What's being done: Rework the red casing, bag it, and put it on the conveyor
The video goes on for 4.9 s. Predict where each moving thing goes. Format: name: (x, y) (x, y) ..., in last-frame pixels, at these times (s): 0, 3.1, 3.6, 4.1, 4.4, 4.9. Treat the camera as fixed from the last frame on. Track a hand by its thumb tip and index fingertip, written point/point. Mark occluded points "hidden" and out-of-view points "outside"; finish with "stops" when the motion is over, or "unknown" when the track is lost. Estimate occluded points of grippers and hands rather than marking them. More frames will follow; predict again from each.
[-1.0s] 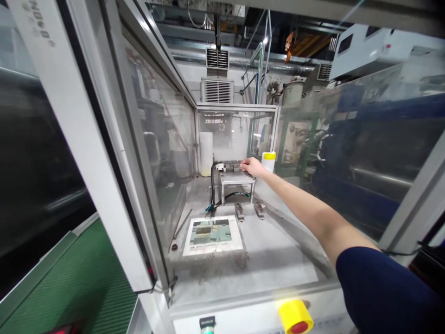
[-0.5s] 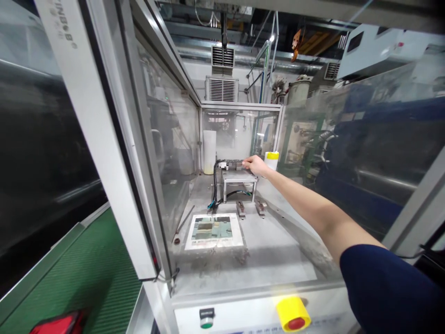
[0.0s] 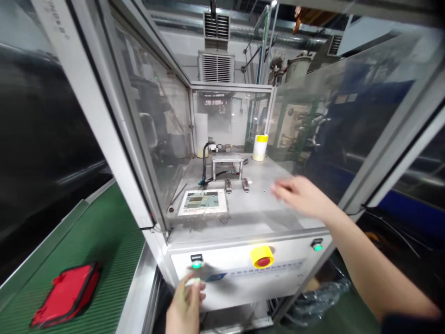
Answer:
red casing with black trim: (67, 294) outside outside outside outside outside
right hand: (273, 190)/(281, 202) outside outside outside unknown

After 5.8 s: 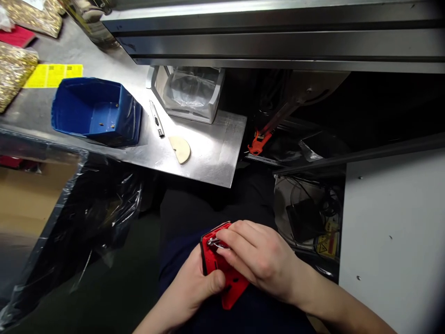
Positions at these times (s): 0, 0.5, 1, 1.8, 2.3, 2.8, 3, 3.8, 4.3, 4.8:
red casing with black trim: (227, 273) (229, 267) (231, 277) (232, 277) (231, 287) (232, 257) (230, 254) (231, 240) (234, 251) (229, 247)
metal nail clipper: (216, 242) (236, 210) (220, 241) (229, 217) (209, 154) stops
left hand: (223, 271)/(229, 233) (217, 266)/(227, 237) (214, 267)/(234, 235) (213, 275)/(233, 240) (221, 277)/(230, 239) (216, 228)/(228, 222) (217, 221)/(230, 218) (231, 245)/(240, 234) (230, 241)/(240, 230) (235, 281)/(211, 213)
right hand: (223, 253)/(217, 240) (238, 225)/(233, 217) (228, 248)/(220, 239) (239, 220)/(232, 212) (211, 160)/(214, 149) (235, 299)/(238, 283) (236, 283)/(237, 281) (227, 262)/(229, 267) (236, 242)/(242, 266) (238, 280)/(236, 275)

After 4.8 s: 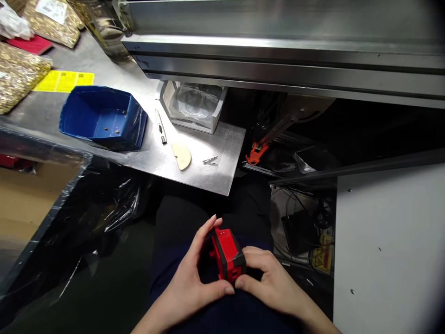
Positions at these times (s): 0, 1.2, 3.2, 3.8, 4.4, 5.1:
red casing with black trim: (227, 254) (228, 249) (147, 314) (175, 294) (185, 300) (186, 299)
beige half-round sponge: (182, 156) (182, 156) (173, 152) (203, 284) (202, 304) (196, 291)
left hand: (232, 289)/(211, 220) (225, 220)/(235, 216) (129, 284)/(158, 266) (164, 250)/(188, 246) (179, 252)/(198, 250) (181, 251)/(199, 251)
right hand: (235, 287)/(233, 284) (228, 230)/(223, 241) (171, 160)/(181, 147) (205, 303)/(208, 293) (203, 308)/(214, 305) (203, 304)/(212, 300)

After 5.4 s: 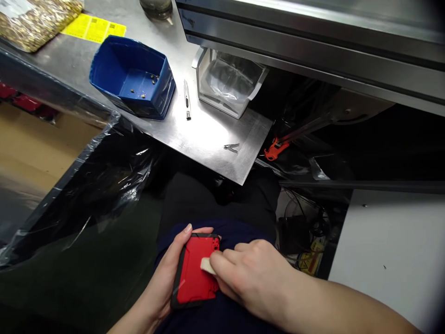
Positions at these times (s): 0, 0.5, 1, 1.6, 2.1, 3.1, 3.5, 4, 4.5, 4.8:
red casing with black trim: (195, 270) (193, 267) (195, 269) (189, 264) (171, 240) (187, 239) (180, 243) (158, 239) (186, 230) (173, 229)
beige half-round sponge: (207, 265) (203, 265) (206, 268) (194, 251) (205, 134) stops
orange air blow gun: (276, 148) (276, 148) (276, 148) (276, 148) (276, 148) (237, 252) (240, 256) (246, 229) (234, 228) (275, 183)
left hand: (194, 226)/(208, 230) (193, 225)/(207, 228) (194, 226)/(208, 229) (190, 219)/(204, 222) (158, 216)/(176, 210) (175, 217)/(190, 209) (187, 237)/(178, 205) (148, 238)/(159, 198) (190, 248)/(195, 206) (162, 208)/(178, 201)
right hand: (217, 279)/(222, 278) (213, 278)/(221, 276) (214, 273)/(225, 275) (201, 253)/(213, 248) (244, 139)/(241, 139) (252, 253)/(252, 245) (250, 261)/(262, 259) (248, 245)/(265, 239) (246, 232)/(248, 228) (276, 180)/(267, 174)

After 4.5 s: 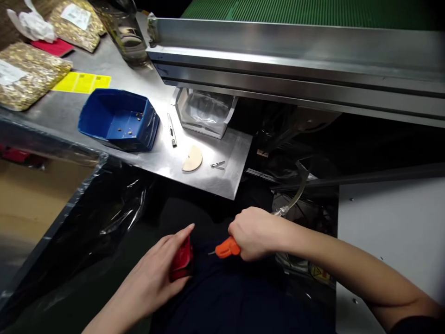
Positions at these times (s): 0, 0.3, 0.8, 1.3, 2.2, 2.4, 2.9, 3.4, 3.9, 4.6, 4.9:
red casing with black trim: (182, 258) (169, 260) (226, 196) (229, 180) (224, 173) stops
orange air blow gun: (228, 248) (263, 194) (260, 161) (262, 158) stops
small clear plastic bag: hidden hidden hidden hidden hidden hidden (242, 159) (264, 195) (238, 214) (234, 214) (223, 214)
left hand: (189, 277)/(190, 231) (157, 239)/(173, 228) (222, 183)/(221, 183) (226, 169)/(220, 168) (212, 110)/(206, 108) (213, 105)/(207, 106) (240, 154)/(236, 163) (268, 220)/(262, 187) (228, 214)/(230, 210) (236, 225)/(234, 219) (208, 218)/(204, 220)
right hand: (242, 249)/(243, 244) (266, 190)/(257, 185) (268, 163)/(261, 152) (249, 194)/(246, 192) (260, 213)/(255, 218) (263, 213)/(256, 218) (231, 174)/(236, 161) (250, 200)/(253, 203) (231, 216)/(253, 227) (234, 211)/(232, 228) (229, 212)/(248, 219)

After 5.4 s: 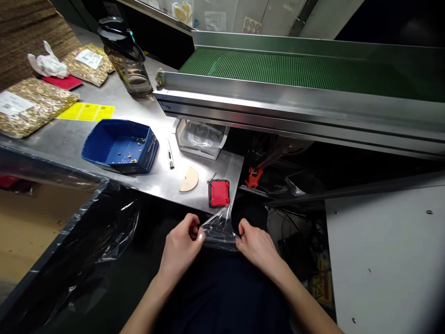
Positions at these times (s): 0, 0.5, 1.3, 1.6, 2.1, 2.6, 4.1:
red casing with black trim: (219, 193) (219, 193) (224, 251) (235, 251) (241, 243) (236, 240) (213, 270)
small clear plastic bag: (219, 230) (209, 251) (220, 231) (233, 231) (231, 229) (233, 234) (221, 270)
left hand: (203, 230)/(203, 230) (193, 252)/(191, 270) (206, 230)/(195, 253) (218, 234)/(207, 254) (229, 241)/(226, 253) (242, 255)/(237, 270) (205, 287)/(225, 250)
right hand: (237, 242)/(238, 238) (225, 208)/(224, 218) (244, 272)/(240, 274) (247, 267)/(245, 268) (240, 248)/(240, 252) (238, 250)/(238, 254) (223, 238)/(220, 242)

